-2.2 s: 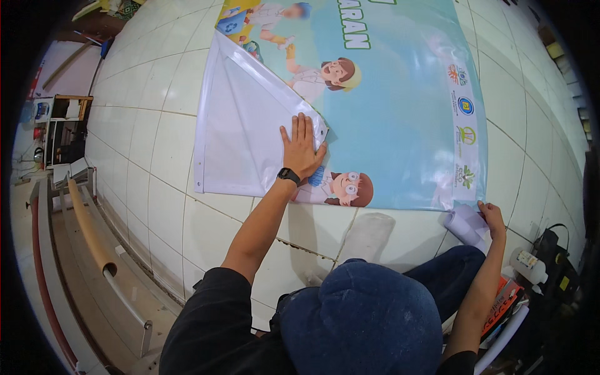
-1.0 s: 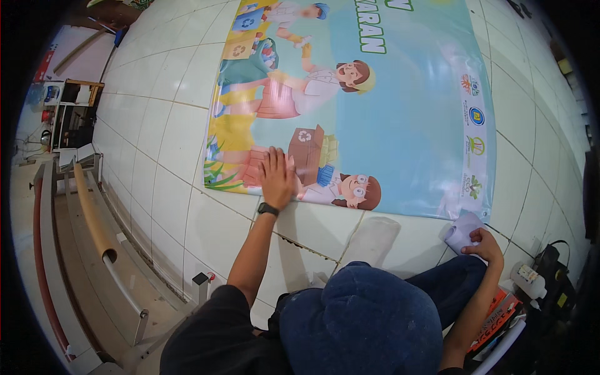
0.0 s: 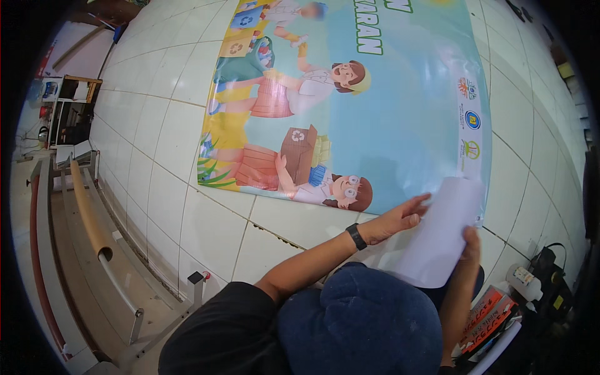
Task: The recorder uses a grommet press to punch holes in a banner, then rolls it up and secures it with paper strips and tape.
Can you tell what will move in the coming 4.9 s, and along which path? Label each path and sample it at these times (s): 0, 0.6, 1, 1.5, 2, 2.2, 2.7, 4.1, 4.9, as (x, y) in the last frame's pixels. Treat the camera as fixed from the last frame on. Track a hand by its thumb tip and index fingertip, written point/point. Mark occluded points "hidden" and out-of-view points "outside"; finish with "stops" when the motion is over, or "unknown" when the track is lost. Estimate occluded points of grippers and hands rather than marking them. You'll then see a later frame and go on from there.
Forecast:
long white paper strip: (441, 232) (354, 242) (318, 233) (324, 173) (325, 175) (346, 174) (386, 183) (380, 184) (394, 183)
blue-handled scissors: hidden hidden hidden hidden hidden hidden hidden (489, 275) (481, 259)
left hand: (418, 220)/(420, 191) (294, 207)/(300, 188) (228, 179)/(228, 168) (238, 150)/(213, 146) (245, 157)/(221, 150) (244, 157)/(221, 151) (240, 153)/(218, 148) (462, 231)/(473, 209) (470, 227)/(476, 209)
right hand: (464, 230)/(455, 204) (466, 305)/(439, 268) (430, 325)/(411, 306) (422, 201)/(430, 191) (435, 204)/(454, 193) (461, 207)/(485, 201) (484, 219)/(503, 226) (480, 287)/(486, 277) (481, 266)/(476, 268)

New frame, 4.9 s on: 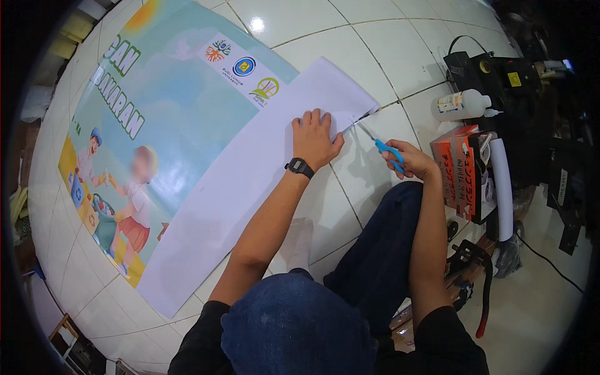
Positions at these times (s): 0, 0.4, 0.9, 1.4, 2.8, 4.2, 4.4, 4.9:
long white paper strip: (244, 183) (244, 181) (243, 182) (244, 179) (262, 168) (260, 167) stops
blue-handled scissors: (380, 145) (375, 140) (369, 136) (363, 136) (351, 126) (333, 111) (332, 108) (319, 100)
left hand: (338, 135)/(327, 116) (338, 134)/(327, 116) (340, 135)/(328, 118) (338, 129)/(339, 126) (296, 91)/(292, 93) (299, 93)/(296, 96) (297, 90)/(295, 93) (297, 88)/(297, 91)
right hand: (383, 153)/(386, 155) (379, 150)/(382, 150) (371, 147)/(375, 146) (365, 147)/(369, 148) (350, 141)/(357, 138) (332, 126)/(343, 128) (328, 124)/(342, 124) (317, 117)/(332, 115)

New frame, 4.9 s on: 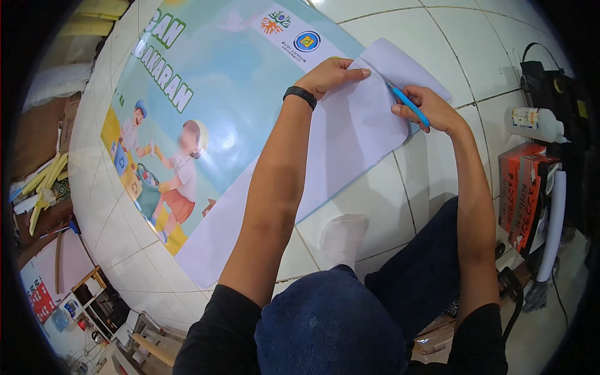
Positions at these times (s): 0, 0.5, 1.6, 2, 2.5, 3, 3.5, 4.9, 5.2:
colorful printed banner: (212, 117) (212, 117) (212, 117) (212, 117) (212, 117) (212, 117) (212, 117) (215, 145) (215, 139)
long white paper strip: (319, 155) (319, 162) (283, 175) (307, 161) (307, 161) (262, 199) (262, 209) (255, 190) (256, 186)
blue-handled scissors: (395, 90) (393, 90) (424, 65) (576, 198) hidden hidden hidden hidden hidden
short rolled white paper offcut: hidden (411, 68) (407, 53) hidden (562, 180) stops
left hand: (371, 73)/(368, 76) (373, 82)/(370, 84) (346, 94)/(322, 75) (290, 217)/(273, 195) (288, 214)/(271, 194) (300, 223)/(288, 208) (227, 277)/(212, 270) (202, 276)/(195, 269) (200, 275)/(193, 266)
right hand: (391, 110)/(407, 109) (386, 109)/(401, 104) (427, 89)/(436, 71) (576, 186)/(585, 201) (540, 187)/(552, 180) (399, 139)/(376, 127) (421, 117)/(401, 107) (405, 108)/(395, 94) (405, 109)/(388, 97)

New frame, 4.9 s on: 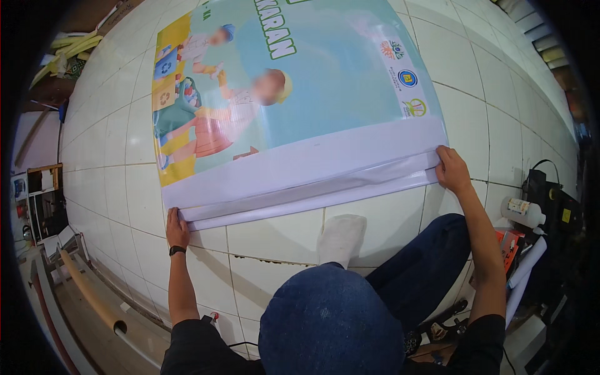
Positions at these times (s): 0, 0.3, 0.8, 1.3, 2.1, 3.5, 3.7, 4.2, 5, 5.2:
colorful printed banner: (286, 103) (287, 98) (289, 97) (291, 91) (288, 92) (294, 87) (293, 86) (292, 90) (287, 84) (288, 87)
left hand: (179, 220)/(175, 209) (176, 219)/(173, 206) (298, 185)/(285, 176) (176, 190)/(178, 203) (194, 210)/(179, 202) (322, 173)/(312, 143) (233, 190)/(215, 169) (183, 180)/(180, 184) (263, 164)/(248, 152) (263, 161)/(241, 141)
right hand: (443, 160)/(441, 147) (442, 162)/(436, 147) (354, 164)/(358, 159) (423, 140)/(428, 144) (441, 158)/(445, 145) (355, 166)/(361, 138) (420, 151)/(427, 127) (435, 135)/(445, 129) (377, 136)/(377, 123) (381, 145)/(379, 129)

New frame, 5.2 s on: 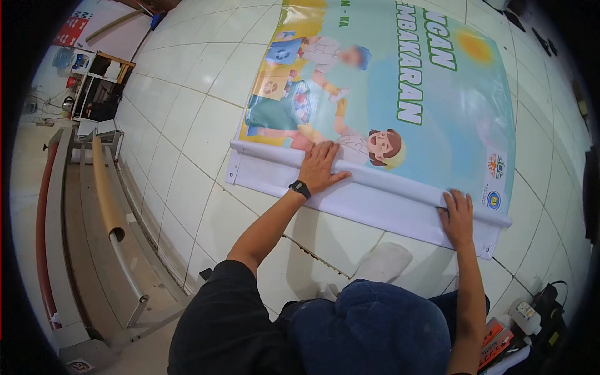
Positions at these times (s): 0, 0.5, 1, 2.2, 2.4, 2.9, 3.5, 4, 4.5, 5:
colorful printed banner: (386, 127) (385, 127) (400, 127) (402, 108) (399, 107) (407, 105) (410, 99) (419, 85) (419, 84) (430, 83)
left hand: (348, 174)/(338, 148) (262, 156)/(249, 136) (250, 165)/(242, 152) (219, 135)/(223, 144) (224, 131)/(224, 144) (231, 129)/(222, 140) (239, 118)/(229, 132) (241, 109)/(235, 120) (235, 100)/(234, 115) (229, 100)/(232, 104)
right hand: (443, 208)/(448, 194) (495, 218)/(503, 204) (505, 227)/(509, 227) (521, 204)/(515, 220) (521, 202)/(514, 218) (514, 219)/(511, 220) (518, 200)/(514, 206) (524, 191)/(522, 195) (526, 187)/(524, 186) (525, 185)/(523, 189)

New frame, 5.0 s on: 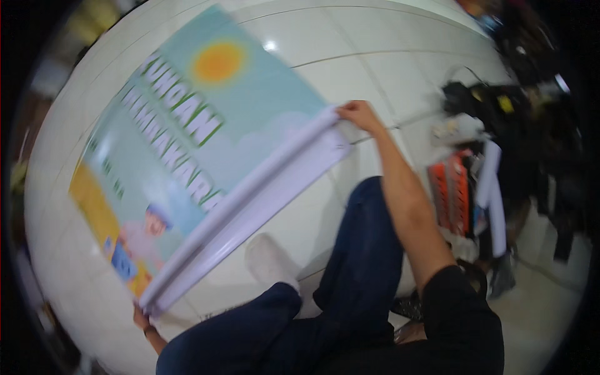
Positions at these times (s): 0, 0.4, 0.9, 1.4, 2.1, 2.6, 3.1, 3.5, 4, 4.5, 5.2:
colorful printed banner: (197, 155) (203, 154) (204, 152) (199, 202) (197, 179) (209, 142) (208, 159) (193, 160) (186, 181) (175, 166) (180, 159)
left hand: (133, 301)/(137, 299) (131, 272)/(133, 274) (125, 271)/(127, 272) (157, 328)/(167, 335) (158, 320)/(156, 316) (122, 293)/(131, 300) (128, 304)/(135, 313) (127, 310)/(133, 309) (137, 306)/(137, 306) (117, 296)/(122, 296) (108, 285)/(118, 293)
right hand: (337, 110)/(341, 112) (337, 120)/(340, 117) (333, 122)/(335, 121) (381, 139)/(384, 146) (367, 119)/(365, 120) (348, 95)/(351, 99) (345, 102)/(348, 105) (348, 99)/(354, 105) (350, 101)/(350, 104) (338, 76)/(341, 90) (327, 85)/(331, 93)

